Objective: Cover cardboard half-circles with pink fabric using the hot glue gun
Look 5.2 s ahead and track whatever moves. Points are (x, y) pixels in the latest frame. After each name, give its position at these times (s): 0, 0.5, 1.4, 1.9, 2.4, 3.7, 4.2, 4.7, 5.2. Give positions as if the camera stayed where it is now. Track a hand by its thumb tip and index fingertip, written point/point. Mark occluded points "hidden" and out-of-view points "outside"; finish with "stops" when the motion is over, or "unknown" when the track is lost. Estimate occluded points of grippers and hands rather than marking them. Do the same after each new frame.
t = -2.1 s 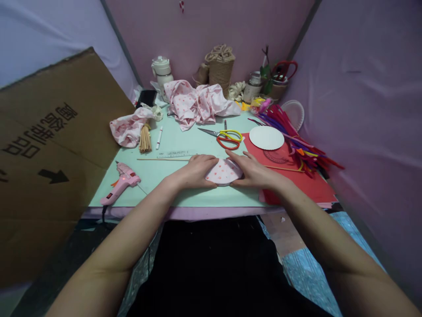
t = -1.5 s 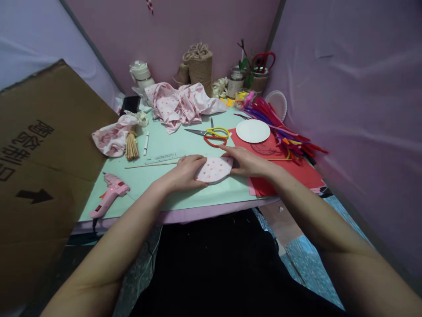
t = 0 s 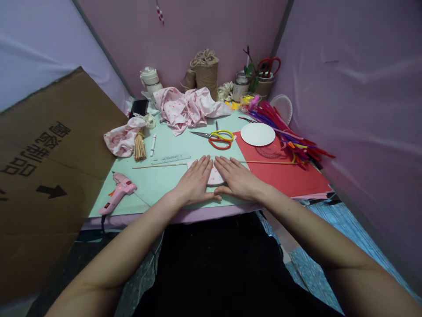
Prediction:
pink fabric-covered half-circle with wooden sticks: (214, 173) (213, 174) (214, 162) (210, 157) (212, 158) (219, 102) (215, 88) (209, 145) (212, 147)
right hand: (212, 191)/(211, 161) (212, 192)/(212, 163) (225, 164)/(226, 157) (219, 154)/(213, 146) (220, 153)/(218, 151) (246, 134)/(250, 119) (220, 71)/(210, 50) (207, 138)/(198, 123) (209, 139)/(204, 126)

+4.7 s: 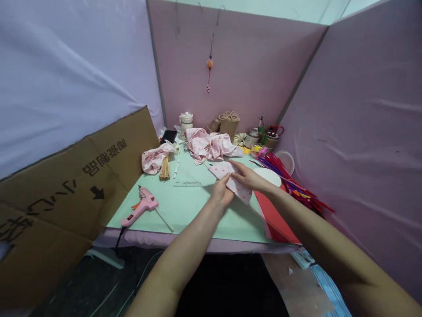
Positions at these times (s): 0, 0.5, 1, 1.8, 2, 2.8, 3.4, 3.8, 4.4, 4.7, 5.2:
pink fabric-covered half-circle with wooden sticks: (232, 179) (234, 181) (229, 178) (231, 179) (233, 181) (229, 179) (232, 181) (242, 177) (236, 176) (230, 177) (230, 181)
left hand: (231, 173)/(231, 167) (233, 175)/(233, 168) (231, 175)/(226, 168) (224, 169)/(221, 167) (227, 169)/(224, 167) (228, 170)/(228, 170) (232, 177)/(229, 173) (234, 176)/(230, 170) (230, 174)/(226, 172) (235, 178)/(230, 177) (227, 176)/(223, 176)
right hand: (231, 173)/(225, 160) (233, 174)/(228, 162) (231, 185)/(234, 182) (236, 192)/(236, 185) (237, 195)/(237, 184) (235, 183)/(235, 182) (240, 180)/(243, 178) (250, 175)/(252, 173) (246, 187)/(247, 181) (239, 190)/(243, 182) (240, 198)/(240, 183)

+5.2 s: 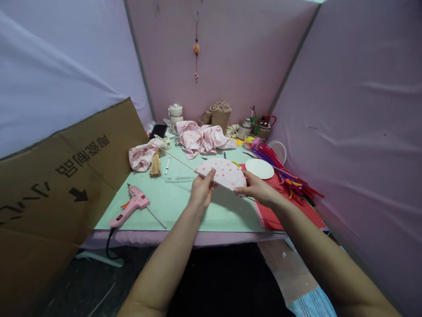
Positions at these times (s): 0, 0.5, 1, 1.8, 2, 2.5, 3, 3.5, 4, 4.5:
pink fabric-covered half-circle with wooden sticks: (222, 173) (224, 174) (221, 167) (220, 153) (227, 161) (206, 170) (190, 78) (222, 145) (264, 151) (255, 168)
left hand: (219, 169)/(215, 169) (219, 169)/(214, 167) (226, 164)/(218, 163) (220, 157)/(215, 147) (226, 158)/(221, 153) (206, 172)/(201, 163) (195, 92)/(179, 72) (224, 147)/(219, 140) (262, 153)/(269, 149) (249, 169)/(259, 164)
right hand: (232, 190)/(233, 175) (235, 190)/(234, 178) (226, 183)/(229, 174) (252, 182)/(261, 154) (245, 180)/(247, 159) (226, 182)/(229, 162) (238, 166)/(245, 159) (232, 148)/(236, 149) (275, 160)/(281, 160) (264, 176)/(267, 173)

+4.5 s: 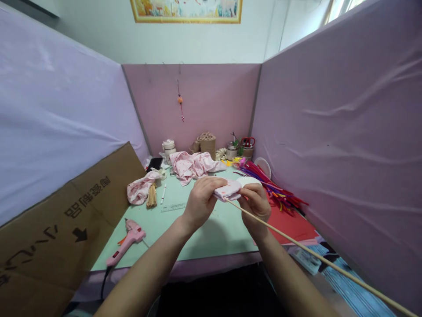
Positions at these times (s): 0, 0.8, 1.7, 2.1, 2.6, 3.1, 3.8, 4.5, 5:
pink fabric-covered half-circle with wooden sticks: (228, 189) (215, 190) (226, 176) (234, 166) (230, 201) (233, 202) (211, 183) (206, 200) (211, 204)
left hand: (222, 190)/(229, 185) (212, 192)/(216, 186) (218, 173)/(226, 167) (227, 168)/(235, 156) (223, 201)/(238, 180) (228, 200)/(243, 178) (207, 186)/(204, 178) (206, 202)/(207, 197) (213, 207)/(210, 201)
right hand: (238, 194)/(237, 192) (231, 190)/(230, 186) (226, 180)/(227, 176) (230, 175)/(233, 168) (253, 188)/(253, 186) (250, 192)/(248, 186) (226, 188)/(221, 180) (212, 204)/(209, 203) (216, 208)/(211, 208)

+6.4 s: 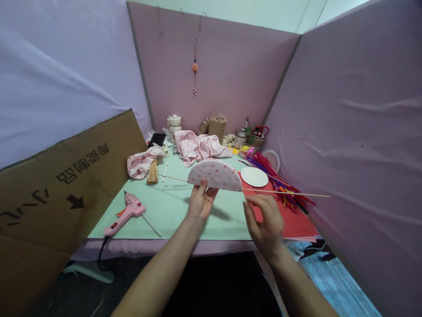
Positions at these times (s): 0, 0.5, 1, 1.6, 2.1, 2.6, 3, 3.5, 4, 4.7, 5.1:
pink fabric-covered half-circle with wooden sticks: (215, 176) (219, 179) (214, 182) (212, 188) (210, 190) (209, 190) (207, 190) (208, 192) (209, 192) (218, 192) (219, 193)
left hand: (206, 176)/(203, 178) (213, 179)/(211, 176) (206, 182)/(205, 178) (190, 200)/(193, 193) (191, 196)/(191, 199) (190, 197)/(191, 197) (190, 197)/(190, 198) (189, 196)/(190, 198) (190, 196)/(191, 197) (219, 212)/(217, 182) (220, 212)/(217, 184)
right hand: (243, 204)/(245, 196) (236, 183)/(231, 183) (231, 198)/(233, 186) (223, 200)/(222, 183) (219, 199)/(218, 186) (219, 200)/(218, 186) (204, 200)/(200, 181) (202, 198)/(198, 185) (203, 198)/(198, 186) (221, 205)/(221, 183) (219, 206)/(219, 185)

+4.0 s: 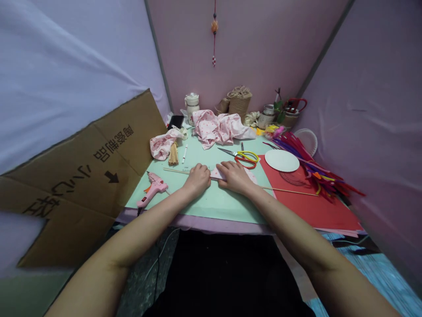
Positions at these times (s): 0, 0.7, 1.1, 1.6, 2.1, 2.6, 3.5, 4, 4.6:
pink fabric-covered half-circle with wooden sticks: (229, 174) (238, 175) (239, 175) (239, 173) (237, 172) (235, 170) (235, 171) (235, 171) (248, 189)
left hand: (209, 178)/(209, 179) (238, 194)/(238, 164) (240, 194)/(237, 166) (232, 177)/(229, 157) (218, 176)/(221, 158) (219, 174)/(222, 168) (217, 176)/(219, 163) (214, 174)/(219, 167) (226, 191)/(229, 180)
right hand: (222, 180)/(217, 168) (240, 188)/(241, 165) (239, 189)/(239, 167) (251, 172)/(250, 162) (247, 176)/(249, 168) (248, 176)/(245, 168) (245, 180)/(250, 162) (250, 177)/(252, 161) (261, 197)/(267, 179)

